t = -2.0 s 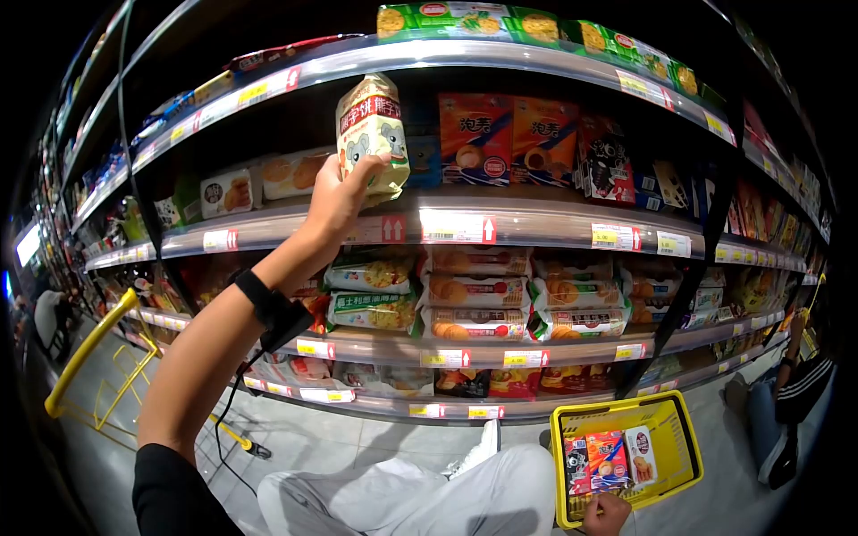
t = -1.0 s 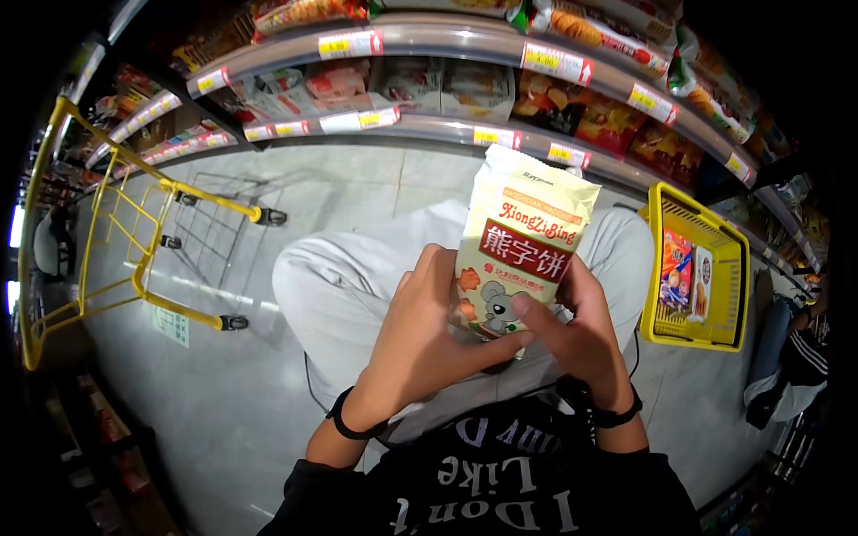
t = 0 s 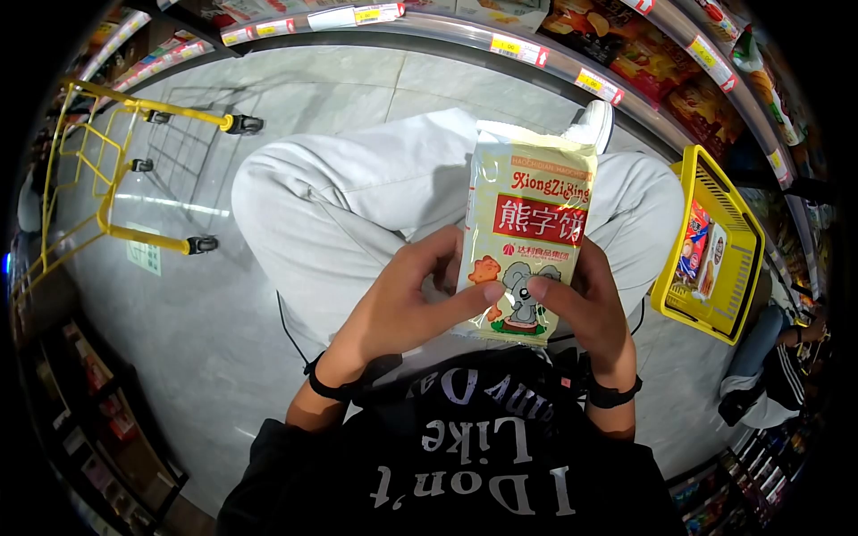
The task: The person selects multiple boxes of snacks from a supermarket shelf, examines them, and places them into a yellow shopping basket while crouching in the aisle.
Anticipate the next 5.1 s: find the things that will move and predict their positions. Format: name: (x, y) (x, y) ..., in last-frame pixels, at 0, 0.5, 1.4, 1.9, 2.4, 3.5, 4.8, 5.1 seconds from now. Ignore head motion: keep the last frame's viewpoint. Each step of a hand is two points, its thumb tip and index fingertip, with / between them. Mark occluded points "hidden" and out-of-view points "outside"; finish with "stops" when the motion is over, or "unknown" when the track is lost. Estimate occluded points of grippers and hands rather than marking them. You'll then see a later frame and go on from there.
pale yellow bear biscuit bag: (527, 234) (525, 237) (516, 227) (508, 225) (508, 226) (509, 226) (500, 215) (487, 221)
left hand: (501, 287)/(485, 270) (498, 291)/(474, 277) (484, 265)/(478, 246) (484, 263)/(479, 246) (479, 265)/(479, 246) (484, 262)/(479, 246) (488, 285)/(473, 198) (489, 285)/(473, 205)
right hand: (529, 284)/(520, 226) (527, 281)/(517, 228) (510, 269)/(521, 219) (507, 272)/(517, 224) (506, 271)/(517, 224) (508, 269)/(518, 223) (505, 269)/(520, 217) (509, 277)/(519, 222)

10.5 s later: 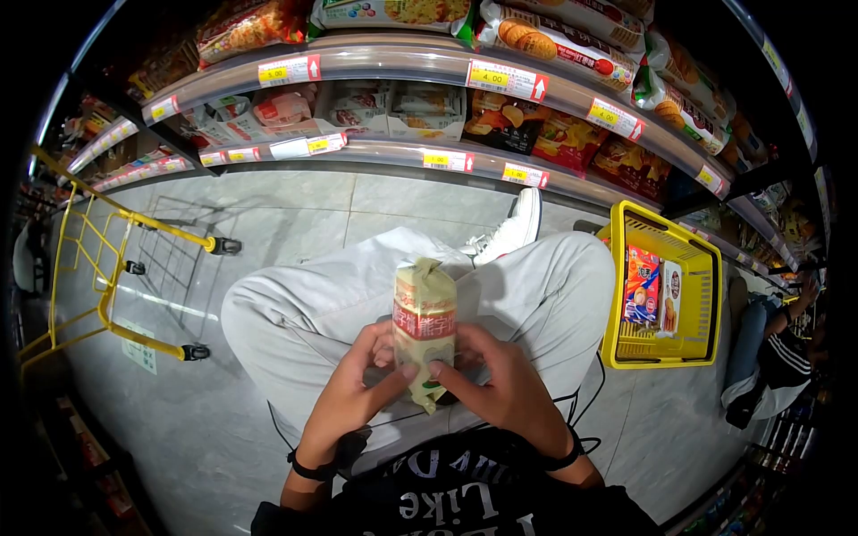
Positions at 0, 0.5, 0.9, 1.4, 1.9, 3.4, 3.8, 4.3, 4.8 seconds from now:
pale yellow bear biscuit bag: (425, 331) (440, 320) (439, 319) (439, 320) (439, 321) (436, 323) (437, 323) (435, 323) (429, 328)
right hand: (433, 371)/(442, 331) (441, 362)/(457, 319) (441, 362)/(457, 320) unknown

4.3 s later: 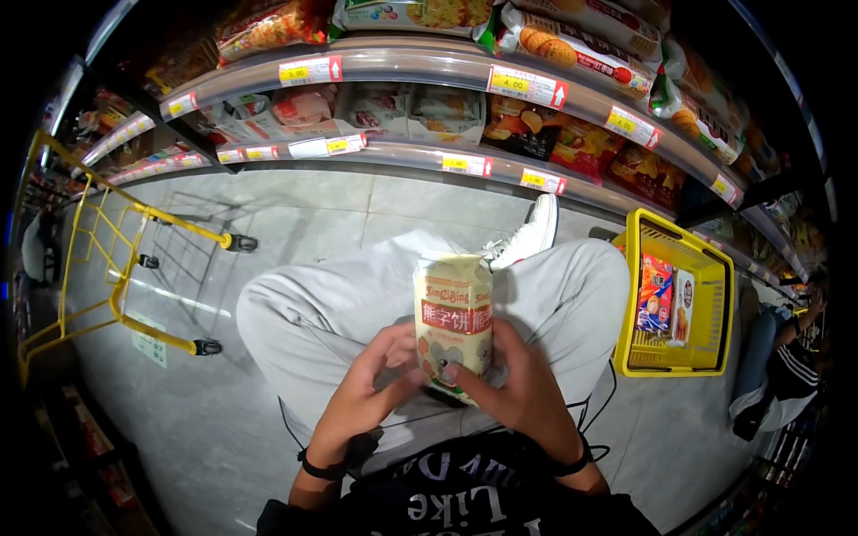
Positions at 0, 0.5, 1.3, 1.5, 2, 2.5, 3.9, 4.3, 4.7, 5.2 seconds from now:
pale yellow bear biscuit bag: (453, 326) (447, 330) (437, 335) (437, 336) (441, 333) (447, 331) (438, 343) (526, 324) (766, 302) (675, 298)
left hand: (424, 372)/(427, 327) (425, 370)/(426, 325) (423, 372)/(422, 323) (423, 372)/(423, 324) (424, 372)/(423, 323) (425, 378)/(425, 327) (412, 380)/(424, 324) (420, 435)/(457, 347) (426, 406)/(452, 339) (440, 394)/(448, 335)
right hand: (452, 369)/(472, 324) (448, 378)/(467, 325) (444, 383)/(457, 333) (444, 385)/(458, 334) (445, 379)/(462, 330) (445, 381)/(465, 329) (447, 386)/(464, 329) (524, 383)/(548, 316) (761, 326)/(765, 308) (684, 298)/(683, 296)

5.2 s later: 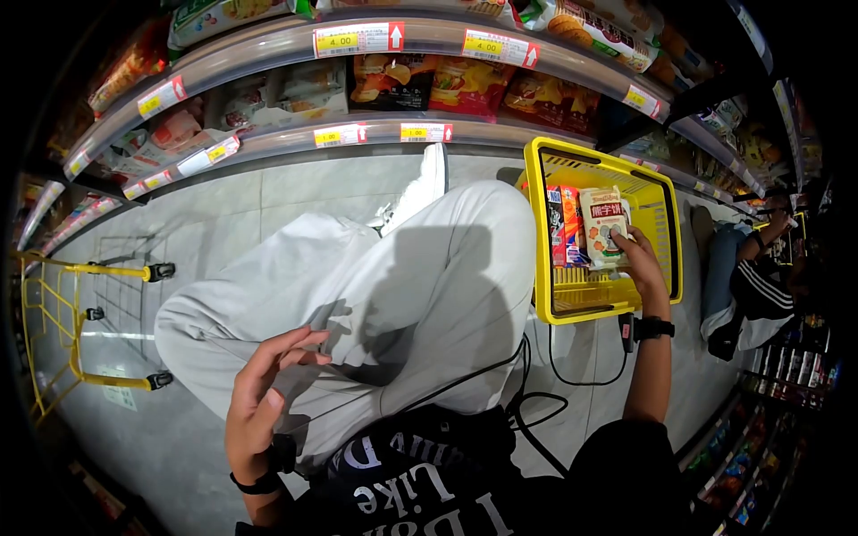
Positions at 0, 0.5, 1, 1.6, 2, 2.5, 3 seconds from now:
pale yellow bear biscuit bag: (605, 228) (600, 219) (602, 236) (611, 268) stops
left hand: (284, 391)/(308, 324) (177, 332)/(178, 326) (181, 350)/(180, 342) (182, 361)/(181, 346) (182, 354)/(181, 340) (179, 347)/(181, 334) (181, 362)/(167, 341)
right hand: (616, 226)/(616, 225) (591, 249)/(606, 222) (608, 228)/(626, 195) unknown

